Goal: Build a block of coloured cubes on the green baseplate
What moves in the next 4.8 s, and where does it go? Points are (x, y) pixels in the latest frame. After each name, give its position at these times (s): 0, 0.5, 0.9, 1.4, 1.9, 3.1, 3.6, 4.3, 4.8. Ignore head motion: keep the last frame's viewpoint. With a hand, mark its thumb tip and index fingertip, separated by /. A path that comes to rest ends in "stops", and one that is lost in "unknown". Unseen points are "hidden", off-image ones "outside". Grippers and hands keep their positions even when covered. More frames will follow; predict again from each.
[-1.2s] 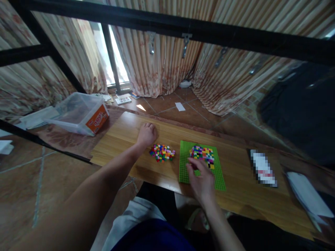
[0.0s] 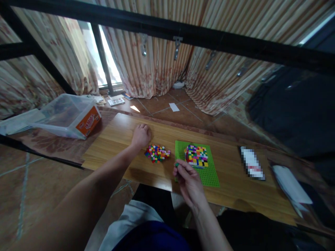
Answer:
small green cube: (177, 165) (211, 160) (208, 159) (205, 159) (207, 160) hidden hidden hidden hidden
small orange cube: hidden hidden hidden hidden hidden hidden (159, 161) (166, 163) (196, 160)
right hand: (178, 167)/(177, 162) (211, 160)/(212, 158) (210, 160)/(208, 159) (207, 158)/(208, 157) (209, 160)/(210, 157) (163, 166)/(160, 163) (160, 163)/(157, 163) (167, 166)/(164, 165) (199, 162)/(196, 158)

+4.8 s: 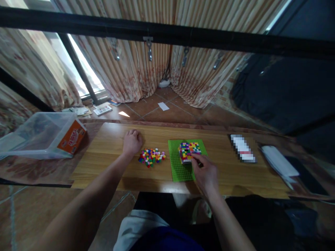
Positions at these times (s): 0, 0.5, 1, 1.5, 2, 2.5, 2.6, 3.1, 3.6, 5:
right hand: (194, 158)/(190, 156) (191, 157)/(189, 151) (191, 154)/(191, 151) (191, 154)/(192, 151) (190, 154)/(191, 151) (166, 169)/(164, 166) (159, 170)/(157, 167) (152, 166)/(152, 166) (143, 164)/(144, 160) (165, 167)/(162, 166)

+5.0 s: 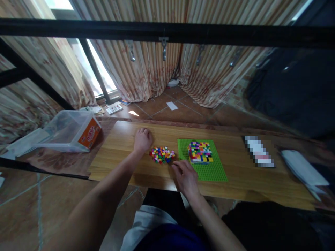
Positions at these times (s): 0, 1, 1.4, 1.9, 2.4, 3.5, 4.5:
small purple cube: (172, 164) (200, 153) (200, 154) (201, 154) (205, 154) (202, 162) (182, 180)
small red cube: hidden hidden hidden hidden hidden (179, 159) (180, 181)
left hand: (149, 135)/(151, 134) (149, 134)/(151, 133) (149, 134)/(151, 133) (149, 134)/(151, 133) (146, 136)/(147, 133) (180, 162)/(181, 159) (183, 182)/(181, 182)
right hand: (175, 165)/(172, 165) (203, 154)/(198, 154) (202, 154)/(199, 155) (204, 158)/(199, 155) (209, 158)/(203, 153) (206, 164)/(202, 160) (182, 180)/(180, 183)

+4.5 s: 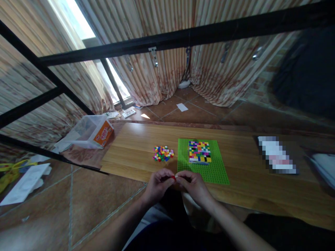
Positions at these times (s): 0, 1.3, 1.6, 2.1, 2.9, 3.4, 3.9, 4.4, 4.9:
small purple cube: (176, 178) (175, 158) (210, 152) (202, 154) (201, 153) hidden hidden hidden hidden
small red cube: (173, 178) (159, 167) (159, 167) (159, 167) (160, 166) (182, 167) (201, 163) (209, 155) (206, 154)
left hand: (176, 179)/(174, 179) (160, 169)/(161, 166) (160, 169)/(161, 167) (160, 168)/(161, 166) (161, 167)/(161, 166) (182, 170)/(183, 169) (200, 166)/(202, 164) (189, 154)/(185, 149) (193, 153)/(187, 146)
right hand: (175, 177)/(174, 180) (177, 159)/(173, 160) (213, 153)/(208, 151) (205, 155)/(201, 155) (210, 162)/(199, 155) (204, 165)/(199, 161) (204, 165)/(200, 164) (210, 155)/(209, 156) (207, 154)/(208, 154)

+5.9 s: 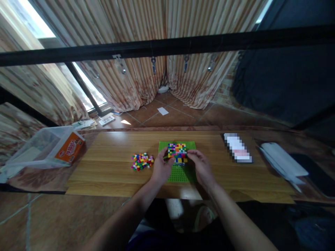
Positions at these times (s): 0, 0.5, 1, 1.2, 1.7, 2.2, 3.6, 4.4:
small pale cube: hidden hidden hidden hidden (145, 160) (179, 157) (186, 154) (183, 156)
left hand: (174, 158)/(170, 148) (173, 164)/(172, 155) (165, 174)/(166, 162) (151, 168)/(154, 162) (150, 165)/(154, 164) (179, 159)/(182, 156) (187, 155)/(190, 145) (185, 157)/(187, 146)

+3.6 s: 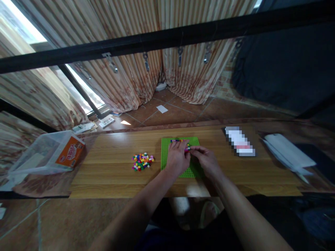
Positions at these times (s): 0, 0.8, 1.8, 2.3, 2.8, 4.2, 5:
small coloured cube: hidden hidden hidden hidden (140, 165) (172, 154) (172, 154)
left hand: (187, 153)/(190, 142) (185, 155)/(187, 144) (140, 174)/(143, 167) (140, 168)/(143, 164) (141, 166)/(143, 165) (172, 154)/(173, 158) (173, 154)/(174, 156)

